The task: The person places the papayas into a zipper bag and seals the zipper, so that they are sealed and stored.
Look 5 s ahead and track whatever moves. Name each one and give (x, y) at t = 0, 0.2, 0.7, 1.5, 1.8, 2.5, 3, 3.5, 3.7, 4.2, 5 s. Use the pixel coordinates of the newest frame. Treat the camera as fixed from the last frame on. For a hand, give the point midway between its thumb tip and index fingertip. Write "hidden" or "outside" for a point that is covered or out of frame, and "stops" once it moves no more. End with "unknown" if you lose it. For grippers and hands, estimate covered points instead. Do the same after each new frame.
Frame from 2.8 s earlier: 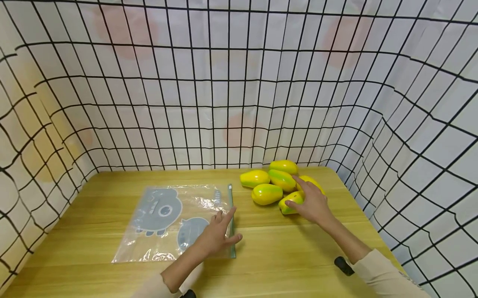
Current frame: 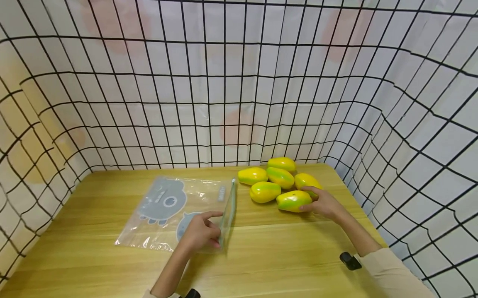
yellow-green papaya: (294, 201) (294, 201) (295, 201) (295, 201) (295, 202) (294, 193) (272, 185) (249, 184) (244, 185) (237, 187) (231, 192)
left hand: (225, 222) (223, 216) (219, 206) (224, 206) (221, 205) (218, 203) stops
right hand: (302, 198) (303, 199) (303, 199) (303, 200) (302, 200) (302, 189) (280, 182) (256, 180) (250, 182) (244, 184) (236, 187)

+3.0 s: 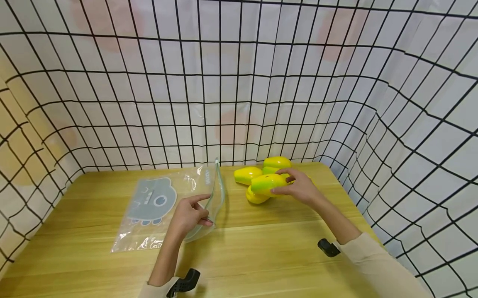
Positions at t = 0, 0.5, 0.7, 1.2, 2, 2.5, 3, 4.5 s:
yellow-green papaya: (269, 185) (246, 184) (240, 185) (234, 188) (227, 192) (223, 195) (222, 199) (206, 196)
right hand: (277, 181) (253, 180) (247, 182) (241, 185) (233, 187) (229, 192) (230, 195) (212, 194)

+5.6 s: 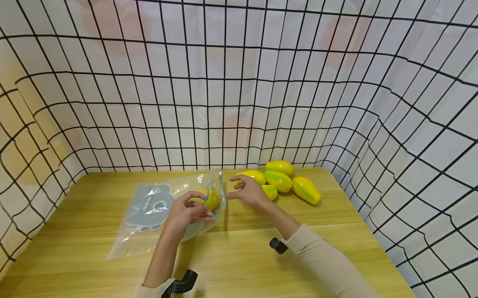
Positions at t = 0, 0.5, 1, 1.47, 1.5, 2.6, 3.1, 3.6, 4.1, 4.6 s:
yellow-green papaya: (268, 193) (268, 193) (261, 196) (260, 196) (260, 196) (255, 197) (254, 196) (252, 197) (242, 193) (224, 197)
right hand: (231, 187) (258, 184) (272, 190) (271, 193) (271, 193) (268, 197) (266, 197) (265, 193) (256, 189) (241, 192)

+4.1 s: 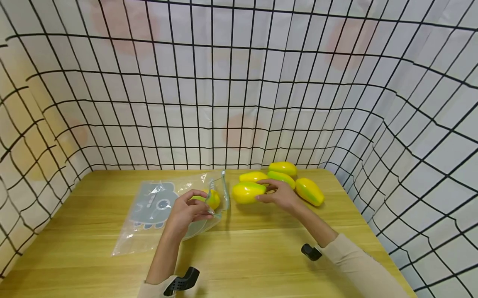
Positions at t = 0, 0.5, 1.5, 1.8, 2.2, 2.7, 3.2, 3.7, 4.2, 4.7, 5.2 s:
yellow-green papaya: (248, 192) (231, 196) (225, 203) (224, 204) (222, 204) (218, 206) (211, 210) (208, 211) stops
right hand: (260, 189) (244, 192) (233, 200) (231, 201) (229, 201) (228, 202) (222, 205) (219, 206) (220, 205) (232, 196) (256, 183)

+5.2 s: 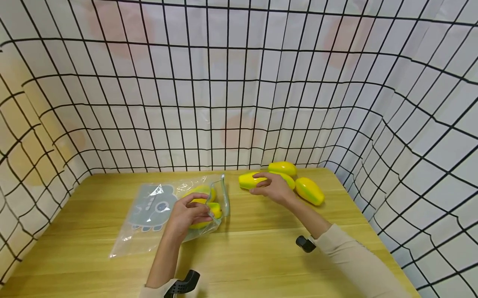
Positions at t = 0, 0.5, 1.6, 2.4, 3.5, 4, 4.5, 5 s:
yellow-green papaya: (310, 191) (310, 191) (310, 191) (309, 191) (311, 180) (291, 182) (263, 184) (242, 191)
right hand: (255, 184) (285, 179) (315, 182) (317, 192) (319, 181) (299, 182) (272, 185) (251, 191)

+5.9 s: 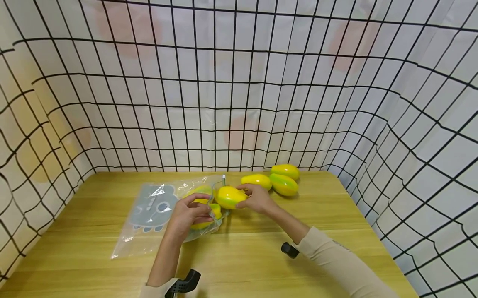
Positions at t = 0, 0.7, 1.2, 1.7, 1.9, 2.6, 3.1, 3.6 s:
yellow-green papaya: (231, 198) (227, 197) (223, 197) (218, 194) (217, 194) (211, 193) (206, 192) (202, 193)
right hand: (239, 197) (234, 198) (232, 197) (232, 197) (231, 196) (225, 194) (221, 194) (219, 195)

